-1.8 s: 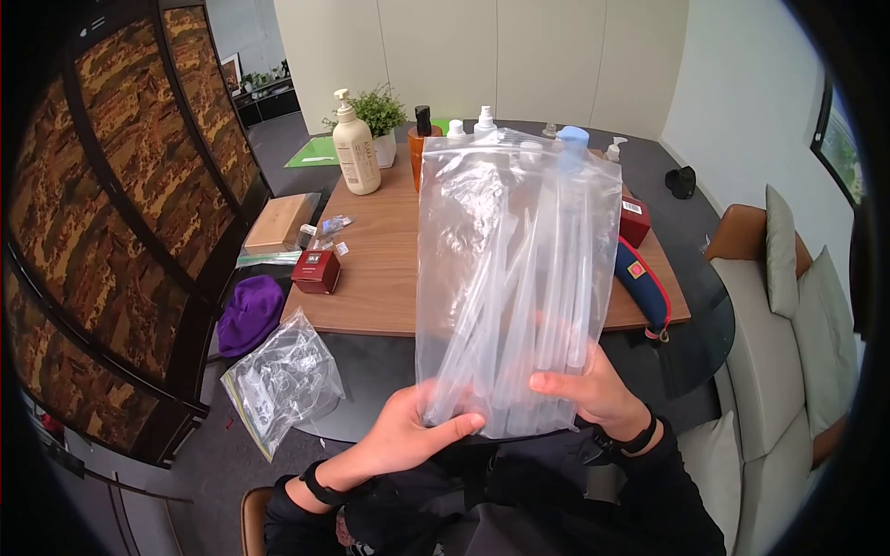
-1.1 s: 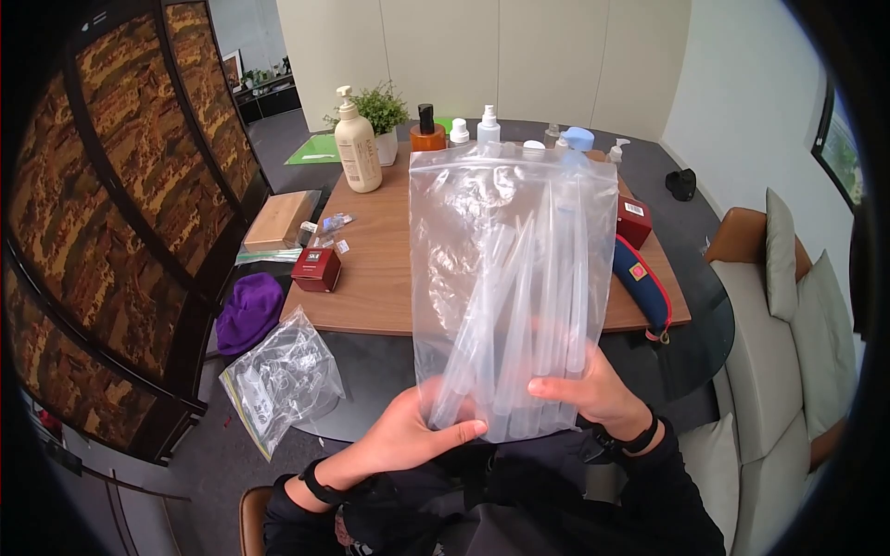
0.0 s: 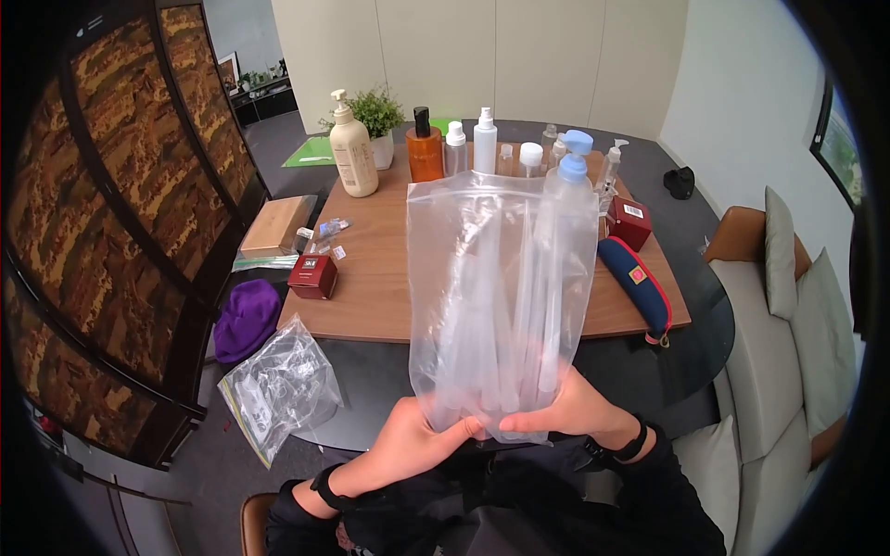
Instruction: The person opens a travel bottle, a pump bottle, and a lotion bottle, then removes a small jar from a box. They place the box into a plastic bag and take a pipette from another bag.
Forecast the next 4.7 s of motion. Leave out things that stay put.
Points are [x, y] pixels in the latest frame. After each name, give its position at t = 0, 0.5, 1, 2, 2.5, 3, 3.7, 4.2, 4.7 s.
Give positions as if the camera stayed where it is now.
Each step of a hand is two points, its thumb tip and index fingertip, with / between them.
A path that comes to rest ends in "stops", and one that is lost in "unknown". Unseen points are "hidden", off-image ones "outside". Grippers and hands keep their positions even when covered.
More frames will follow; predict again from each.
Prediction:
clear zip bag of pipettes: [499, 303] [514, 321] [507, 396] [492, 421] [499, 408] [511, 411] [517, 402] [548, 388] [554, 391]
long translucent plastic pipette: hidden hidden hidden hidden [461, 417] [436, 432] [318, 426] [394, 384] [385, 397]
left hand: [481, 421]/[482, 413] [488, 441]/[479, 398] [408, 364]/[423, 342] [446, 402]/[439, 395] [395, 358]/[408, 343] [325, 399]/[350, 367] [117, 304]/[118, 282] [444, 396]/[443, 358] [445, 395]/[440, 390]
right hand: [504, 428]/[498, 342] [523, 424]/[513, 360] [547, 467]/[522, 432] [549, 481]/[530, 457] [551, 469]/[530, 444] [546, 456]/[531, 411] [556, 452]/[540, 419] [565, 449]/[551, 419] [558, 448]/[544, 408]

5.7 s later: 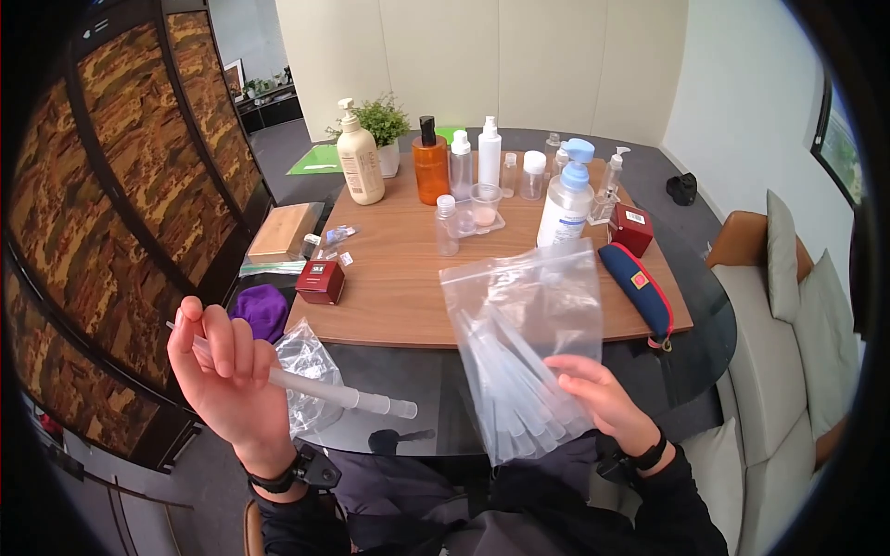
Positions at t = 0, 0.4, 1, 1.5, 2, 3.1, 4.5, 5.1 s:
clear zip bag of pipettes: [527, 350] [475, 349] [503, 326] stops
long translucent plastic pipette: [299, 384] [266, 394] [312, 356] [455, 166] [546, 183] [562, 192] [582, 200] [602, 221]
left hand: [179, 316]/[194, 308] [164, 332]/[174, 327] [204, 283]/[225, 277] [396, 168]/[408, 130] [487, 230]/[473, 186] [443, 218]/[442, 251] [521, 268]/[496, 229] [519, 289]/[513, 275]
right hand: [561, 380]/[545, 363] [510, 368]/[493, 349] [550, 364]/[552, 314] [494, 225]/[452, 223] [528, 177]/[515, 171] [602, 168]/[572, 177] [545, 208]/[506, 211] [556, 228]/[514, 238]

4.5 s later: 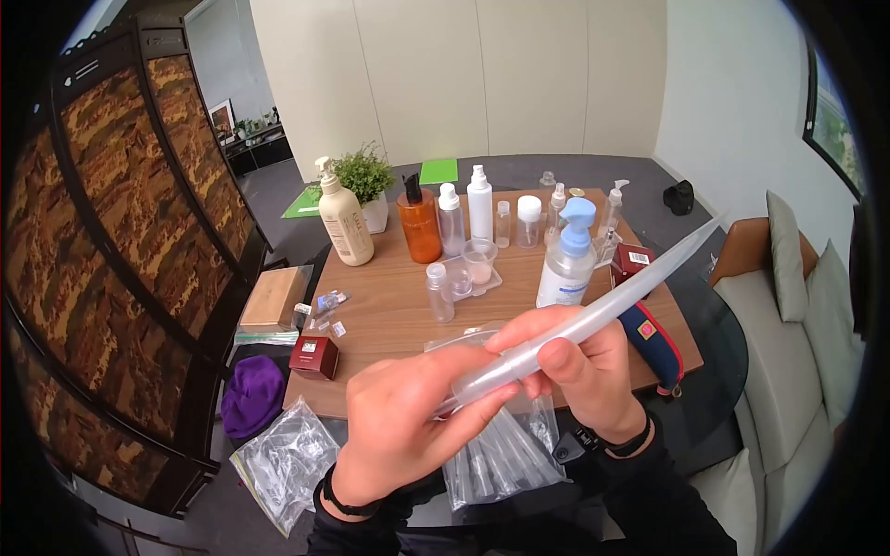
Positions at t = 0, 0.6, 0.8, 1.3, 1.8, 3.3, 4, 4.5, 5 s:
long translucent plastic pipette: [584, 322] [606, 348] [611, 347] [590, 334] [610, 347] [599, 354] [599, 355] [593, 323] [584, 329]
left hand: [512, 398]/[482, 361] [510, 425]/[503, 403] [504, 423]/[508, 416] [495, 408]/[492, 410] [497, 418]/[501, 430] [501, 423]/[501, 400] [507, 426]/[502, 393] [493, 383]/[483, 347] [504, 401]/[475, 330]
right hand: [537, 351]/[492, 345] [550, 378]/[501, 384] [551, 389]/[499, 372] [547, 364]/[534, 340] [576, 366]/[562, 319] [543, 396]/[557, 345] [550, 392]/[570, 344] [542, 338]/[559, 325] [614, 297]/[613, 301]

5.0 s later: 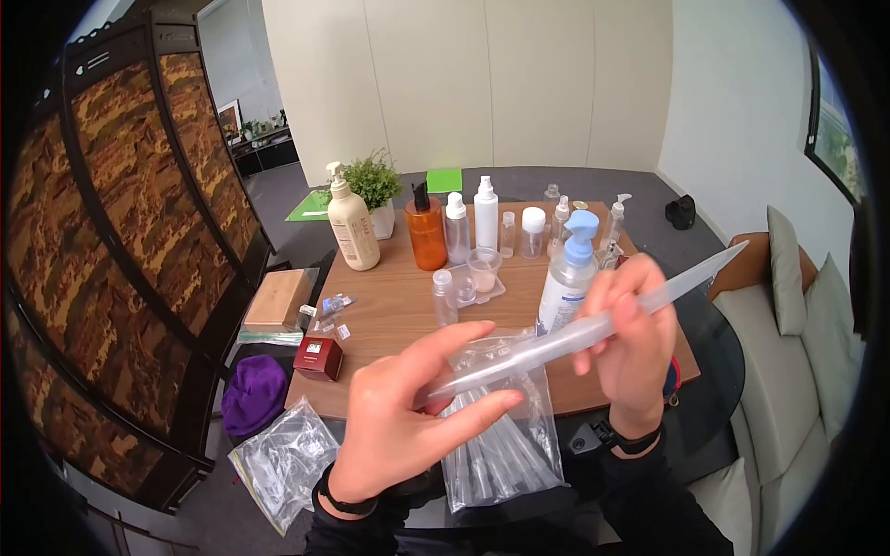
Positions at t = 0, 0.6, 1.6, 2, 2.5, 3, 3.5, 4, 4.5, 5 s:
long translucent plastic pipette: [587, 331] [585, 338] [596, 346] [601, 344] [575, 327] [573, 352] [590, 356] [588, 354] [598, 356] [641, 351]
left hand: [511, 399]/[485, 331] [507, 402]/[502, 350] [463, 404]/[510, 339] [487, 393]/[522, 332] [474, 401]/[477, 350] [488, 402]/[471, 392] [483, 399]/[461, 388] [513, 437]/[466, 393] [514, 430]/[467, 379] [542, 447]/[515, 383]
right hand: [615, 301]/[614, 305] [543, 358]/[547, 338] [510, 382]/[523, 366] [523, 372]/[530, 356] [601, 297]/[585, 303] [578, 340]/[571, 331] [568, 372]/[568, 338] [630, 337]/[607, 314] [596, 376]/[588, 338] [705, 335]/[670, 312]

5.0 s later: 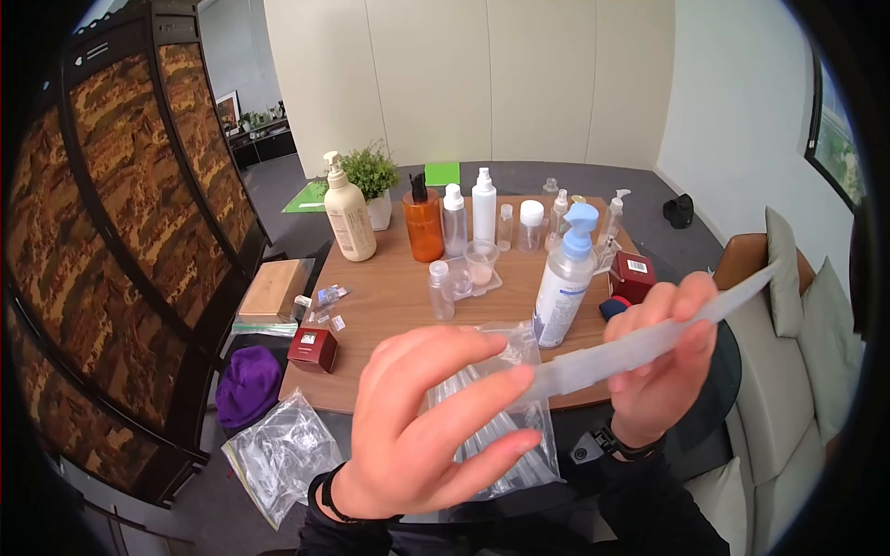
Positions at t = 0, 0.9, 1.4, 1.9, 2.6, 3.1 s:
long translucent plastic pipette: [642, 345] [696, 358] hidden hidden [649, 377] [620, 315]
left hand: [541, 442]/[513, 375] outside unknown
right hand: [708, 328]/[672, 305] [770, 302]/[739, 294] unknown

